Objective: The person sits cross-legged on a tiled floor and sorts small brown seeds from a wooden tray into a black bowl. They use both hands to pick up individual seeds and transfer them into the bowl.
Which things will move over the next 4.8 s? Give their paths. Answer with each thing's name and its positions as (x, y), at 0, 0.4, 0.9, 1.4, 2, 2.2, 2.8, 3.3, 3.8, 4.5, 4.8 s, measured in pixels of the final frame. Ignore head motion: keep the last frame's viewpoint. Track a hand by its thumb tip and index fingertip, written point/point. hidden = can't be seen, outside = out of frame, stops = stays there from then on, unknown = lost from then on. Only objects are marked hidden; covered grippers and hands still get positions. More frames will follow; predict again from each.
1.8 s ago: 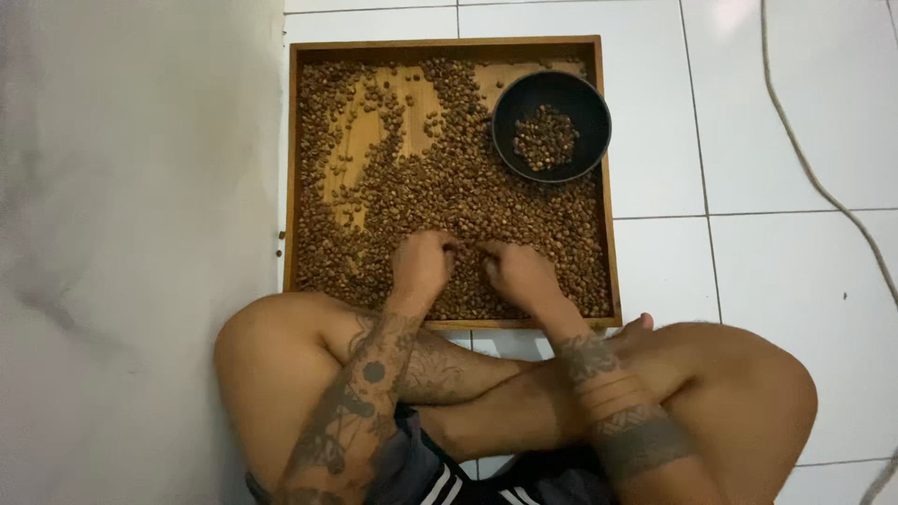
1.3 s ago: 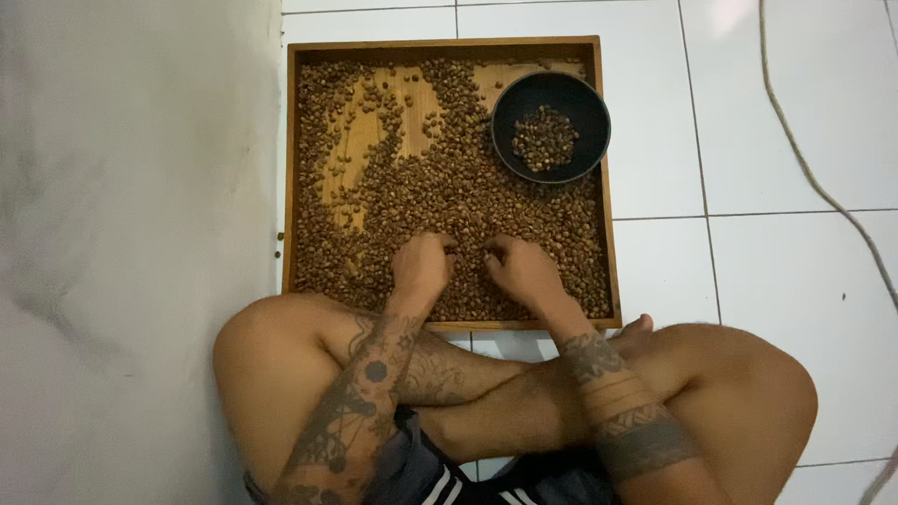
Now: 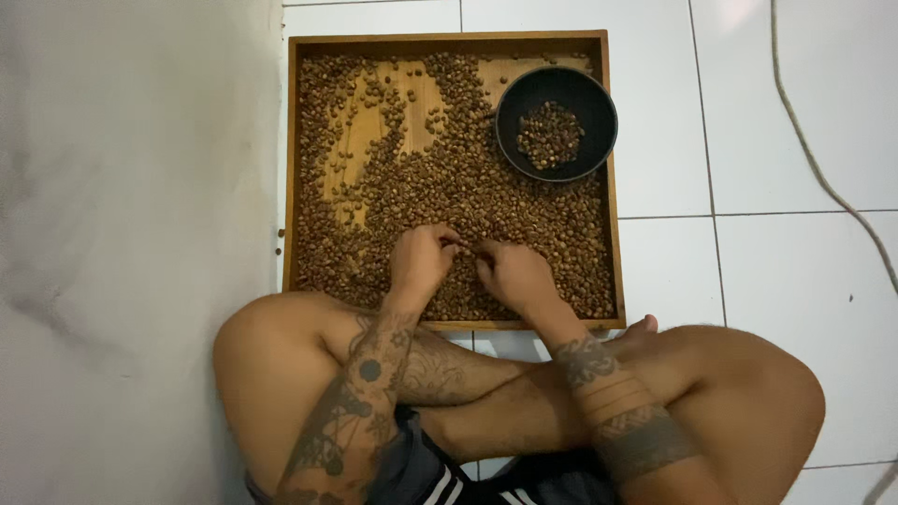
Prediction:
left hand: (451, 247)/(456, 238) (463, 242)/(460, 225) (475, 179)/(476, 219) (474, 216)/(471, 211) (468, 243)/(467, 240) (457, 220)/(464, 221) (453, 210)/(453, 207) (464, 234)/(465, 225) (475, 232)/(470, 229) (482, 235)/(488, 217) (467, 251)/(467, 243)
right hand: (480, 266)/(480, 257) (499, 232)/(494, 232) (613, 167)/(589, 160) (538, 202)/(538, 195) (518, 223)/(512, 220) (521, 222)/(517, 217) (498, 224)/(498, 214) (494, 216)/(497, 215) (525, 208)/(509, 207) (527, 219)/(528, 208) (514, 230)/(512, 215)

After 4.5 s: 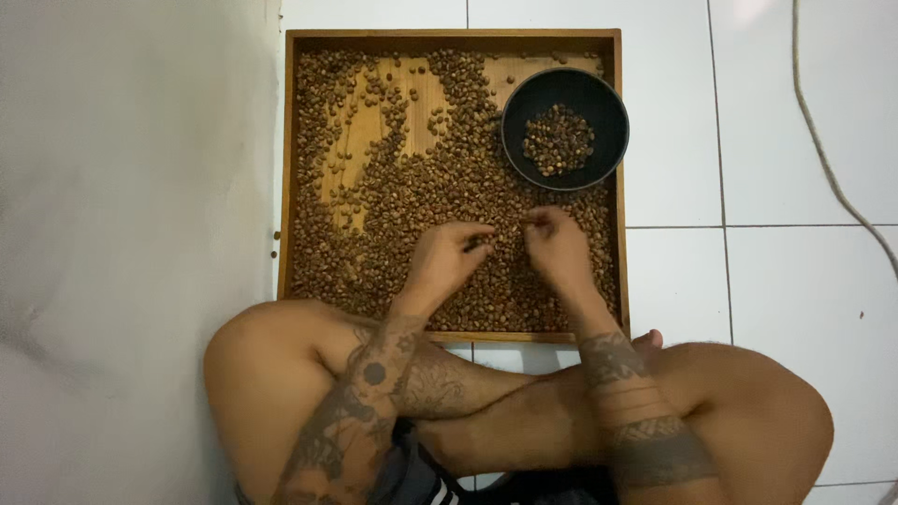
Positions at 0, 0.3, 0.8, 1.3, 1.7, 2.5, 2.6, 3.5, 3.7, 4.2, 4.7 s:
left hand: (484, 247)/(491, 228) (469, 262)/(468, 253) (477, 255)/(473, 233) (464, 248)/(471, 232) (470, 224)/(477, 218) (462, 245)/(467, 238) (462, 248)/(465, 241) (480, 230)/(489, 244) (515, 144)/(526, 158) (456, 284)/(452, 265) (474, 219)/(459, 219)
right hand: (531, 229)/(532, 217) (517, 241)/(516, 225) (492, 265)/(481, 248) (512, 244)/(511, 233) (515, 231)/(516, 225) (507, 244)/(506, 238) (483, 258)/(489, 248) (631, 191)/(601, 168) (626, 207)/(604, 179) (522, 261)/(532, 235) (518, 229)/(525, 227)

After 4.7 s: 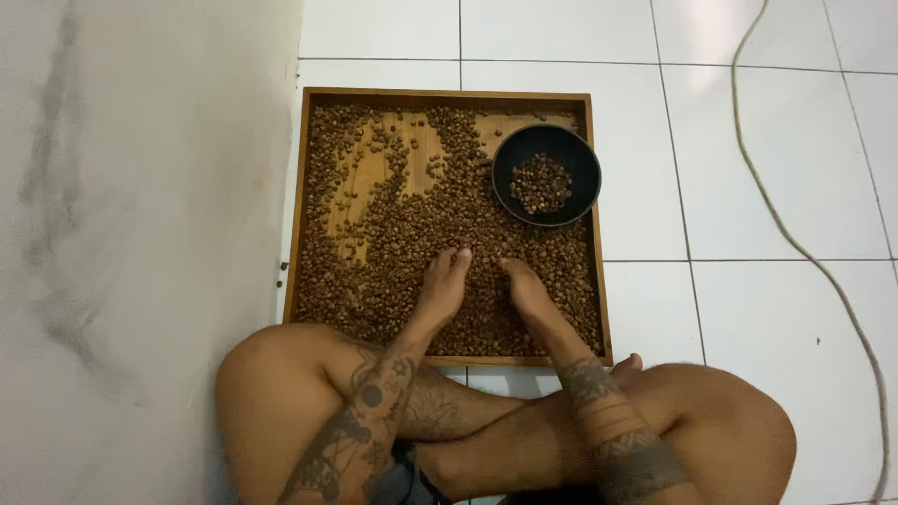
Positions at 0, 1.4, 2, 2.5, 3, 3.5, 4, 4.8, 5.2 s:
left hand: (468, 247)/(454, 249) (460, 262)/(455, 251) (477, 268)/(480, 261) (479, 275)/(478, 270) (477, 269)/(473, 262) (485, 275)/(486, 275) (467, 267)/(477, 262) (547, 213)/(523, 197) (442, 293)/(430, 276)
right hand: (507, 256)/(514, 257) (521, 266)/(513, 260) (496, 290)/(493, 279) (525, 258)/(512, 261) (529, 260)/(522, 268) (508, 263)/(509, 259) (518, 245)/(511, 253) (554, 239)/(553, 229) (534, 273)/(535, 263)

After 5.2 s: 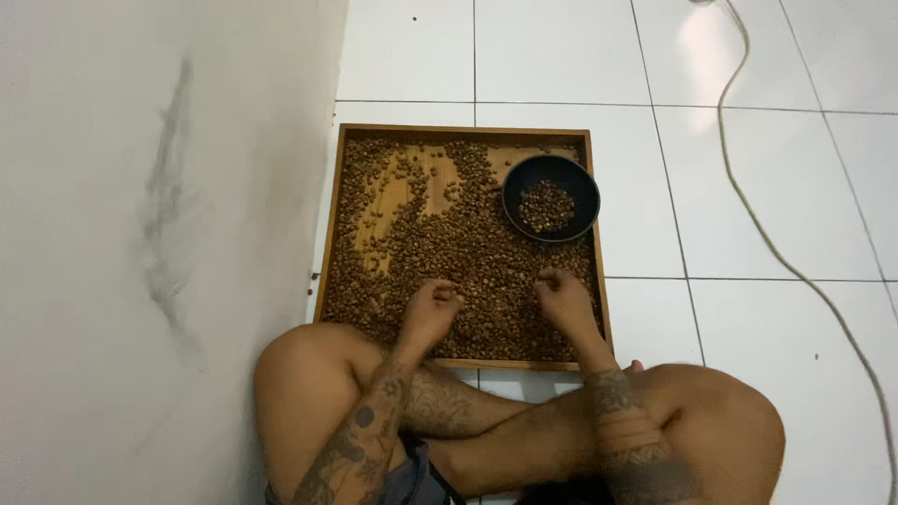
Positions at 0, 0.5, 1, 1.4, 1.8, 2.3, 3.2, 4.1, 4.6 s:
left hand: (457, 298)/(446, 285) (473, 307)/(472, 290) (480, 311)/(479, 289) (490, 314)/(487, 292) (485, 305)/(485, 298) (493, 301)/(488, 292) (492, 299)/(494, 286) (491, 295)/(493, 294) (521, 235)/(509, 217)
right hand: (540, 283)/(541, 275) (500, 320)/(519, 289) (524, 301)/(527, 291) (524, 301)/(518, 291) (526, 290)/(522, 282) (541, 271)/(536, 270) (544, 291)/(530, 269) (599, 227)/(577, 229) (554, 274)/(570, 284)

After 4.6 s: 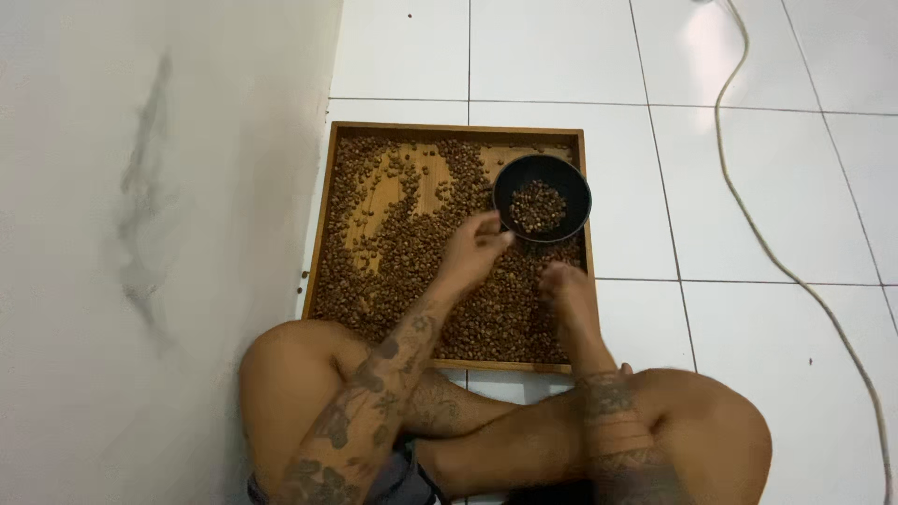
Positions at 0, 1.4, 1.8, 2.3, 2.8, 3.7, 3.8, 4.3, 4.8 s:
left hand: (509, 236)/(498, 217) (443, 248)/(469, 258) (449, 272)/(451, 262) (469, 303)/(470, 296) (457, 272)/(460, 279) (476, 311)/(476, 304) (477, 308)/(479, 302) (442, 272)/(449, 273) (462, 296)/(466, 287)
right hand: (543, 275)/(558, 286) (525, 244)/(496, 257) (519, 289)/(510, 280) (498, 291)/(496, 287) (492, 303)/(492, 297) (504, 306)/(504, 300) (503, 307)/(503, 298) (493, 300)/(494, 296) (519, 284)/(506, 289)

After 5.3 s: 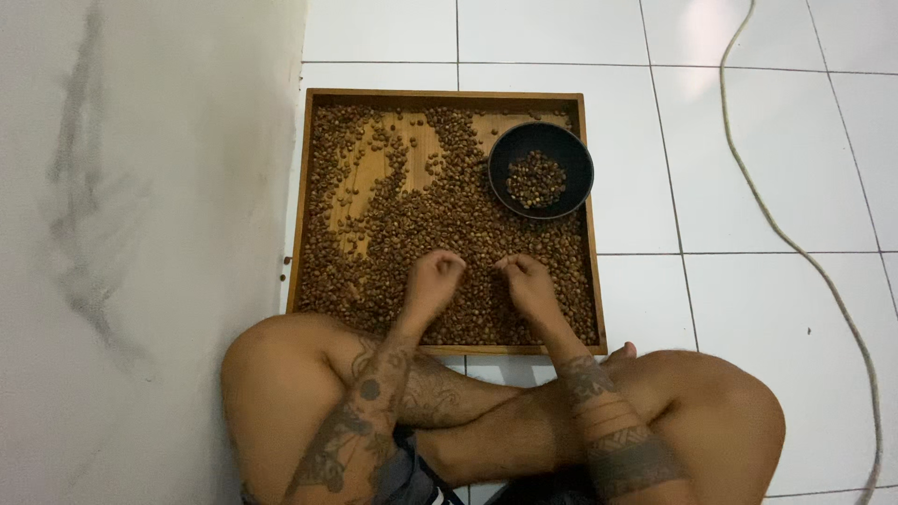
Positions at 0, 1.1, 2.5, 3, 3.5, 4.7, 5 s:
left hand: (458, 261)/(464, 265) (468, 269)/(467, 260) (468, 260)/(465, 264) (464, 262)/(449, 275) (459, 249)/(451, 260) (462, 274)/(461, 264) (468, 275)/(467, 267)
right hand: (507, 267)/(495, 265) (497, 279)/(493, 273) (522, 269)/(525, 259) (509, 270)/(507, 287) (495, 250)/(502, 254) (512, 274)/(509, 266) (505, 273)/(502, 270)

